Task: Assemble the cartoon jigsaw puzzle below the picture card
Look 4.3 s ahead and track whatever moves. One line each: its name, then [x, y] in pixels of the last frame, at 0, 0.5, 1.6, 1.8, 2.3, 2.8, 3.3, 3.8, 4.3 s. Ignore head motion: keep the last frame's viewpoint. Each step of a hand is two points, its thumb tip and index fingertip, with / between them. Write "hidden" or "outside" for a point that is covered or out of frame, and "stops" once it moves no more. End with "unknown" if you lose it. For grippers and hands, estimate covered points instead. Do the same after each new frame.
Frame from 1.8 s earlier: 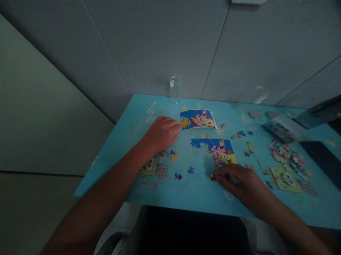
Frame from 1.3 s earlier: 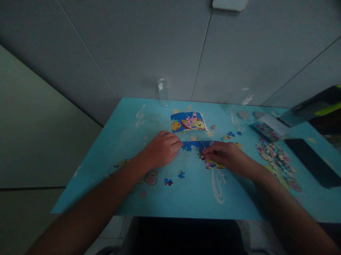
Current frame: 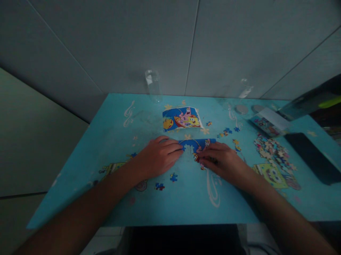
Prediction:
left hand: [179, 157]/[186, 152] [178, 157]/[185, 153] [180, 158]/[187, 153] [186, 164]/[191, 157] [192, 162]/[192, 163] [189, 158]/[195, 155] [193, 158]/[196, 154] [194, 161]/[193, 159] [197, 161]/[194, 160]
right hand: [201, 161]/[196, 158] [203, 159]/[197, 156] [197, 162]/[195, 159] [197, 161]/[195, 160] [197, 163]/[196, 164] [208, 150]/[205, 152] [207, 151]/[204, 153] stops

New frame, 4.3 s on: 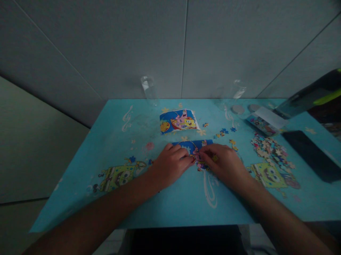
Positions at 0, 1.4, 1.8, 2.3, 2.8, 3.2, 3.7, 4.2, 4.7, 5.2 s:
red patterned jigsaw piece: [194, 160] [193, 160] [197, 155] [211, 142] stops
left hand: [194, 162]/[191, 161] [191, 163]/[191, 161] [192, 162]/[195, 158] [183, 155]/[183, 154] [175, 157]/[171, 159] [116, 123]/[117, 108] unknown
right hand: [202, 153]/[199, 155] [195, 164]/[195, 160] [203, 155]/[201, 156] [219, 135]/[216, 128] [164, 134]/[163, 122] [169, 131]/[164, 114] [130, 131]/[122, 106] unknown

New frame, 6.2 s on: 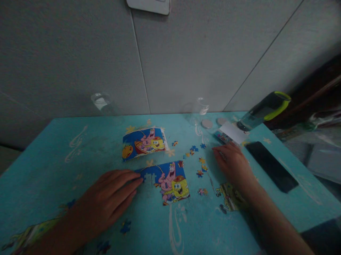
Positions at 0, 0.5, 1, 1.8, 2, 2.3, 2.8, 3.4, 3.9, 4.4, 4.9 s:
red patterned jigsaw piece: [180, 164] [180, 164] [180, 164] [180, 164] [180, 164] [180, 164] [181, 164] [181, 165] [161, 201] [156, 205] [159, 204]
left hand: [131, 192]/[144, 180] [133, 195]/[145, 184] [133, 197]/[145, 186] [134, 193]/[147, 184] [134, 193]/[148, 184] [134, 194]/[145, 186] [136, 193]/[146, 186] [138, 193]/[147, 185] [141, 195]/[148, 187] [147, 206]/[154, 198] [151, 216]/[162, 209]
right hand: [215, 152]/[212, 151] [212, 150]/[208, 147] [202, 148]/[202, 146] [202, 164]/[201, 162] [201, 172]/[200, 167] [199, 171]/[198, 170] [184, 170]/[180, 162] [184, 170]/[180, 165] [168, 207]/[159, 201] [165, 210]/[156, 203] [173, 191]/[165, 189]

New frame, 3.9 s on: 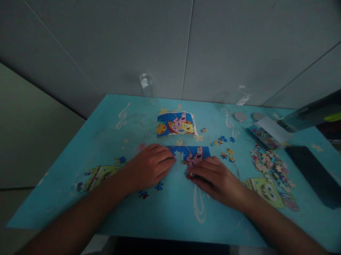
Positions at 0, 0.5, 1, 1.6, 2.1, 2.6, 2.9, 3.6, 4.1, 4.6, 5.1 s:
left hand: [172, 166]/[178, 162] [176, 176]/[182, 172] [180, 185]/[188, 182] [180, 182]/[190, 181] [180, 184]/[191, 181] [175, 184]/[189, 179] [172, 182]/[192, 180] [170, 175]/[179, 174] [176, 180]/[182, 180] [179, 184]/[190, 181] [171, 167]/[180, 163]
right hand: [195, 182]/[187, 175] [191, 184]/[184, 176] [200, 171]/[193, 168] [198, 174]/[191, 171] [198, 175]/[191, 172] [237, 147]/[232, 142] [240, 150]/[236, 147] [233, 152]/[229, 150] [234, 150]/[230, 147] stops

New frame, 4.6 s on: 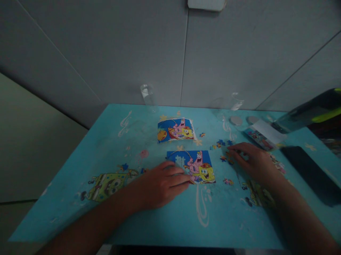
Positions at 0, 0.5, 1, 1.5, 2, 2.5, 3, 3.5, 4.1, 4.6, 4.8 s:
blue and yellow jigsaw piece: [217, 146] [217, 146] [217, 146] [217, 146] [217, 146] [217, 146] [217, 146] [219, 146] [193, 164] [189, 169] [189, 167]
left hand: [181, 189]/[192, 185] [173, 172]/[181, 167] [172, 168]/[179, 163] [172, 169]/[178, 165] [171, 168]/[180, 159] [172, 168]/[180, 160] [172, 169]/[180, 163] [174, 172]/[180, 167] [181, 176]/[186, 166] [187, 181]/[187, 178] [183, 176]/[186, 173]
right hand: [232, 152]/[229, 150] [233, 152]/[229, 150] [232, 153]/[228, 151] [232, 153]/[228, 149] [232, 154]/[227, 149] [235, 150]/[231, 147] [233, 149]/[229, 145] [221, 147]/[220, 144] [199, 166]/[195, 160] [192, 172]/[189, 171] [192, 169]/[190, 171]

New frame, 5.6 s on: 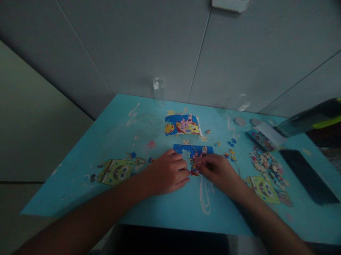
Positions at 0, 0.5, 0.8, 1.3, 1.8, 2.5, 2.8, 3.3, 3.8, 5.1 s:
left hand: [190, 178]/[189, 176] [189, 185]/[191, 177] [189, 185]/[194, 177] [190, 188]/[197, 175] [191, 186]/[194, 177] [178, 156]/[180, 154] [170, 145]/[172, 144] [173, 148]/[173, 148] [175, 151]/[175, 151] [184, 173]/[188, 170]
right hand: [198, 165]/[196, 170] [198, 163]/[197, 168] [198, 164]/[196, 167] [197, 165]/[197, 167] [196, 173]/[192, 167] [212, 160]/[205, 156] [206, 169]/[197, 163] [207, 169]/[199, 164] [210, 165]/[202, 162] [205, 174]/[198, 170]

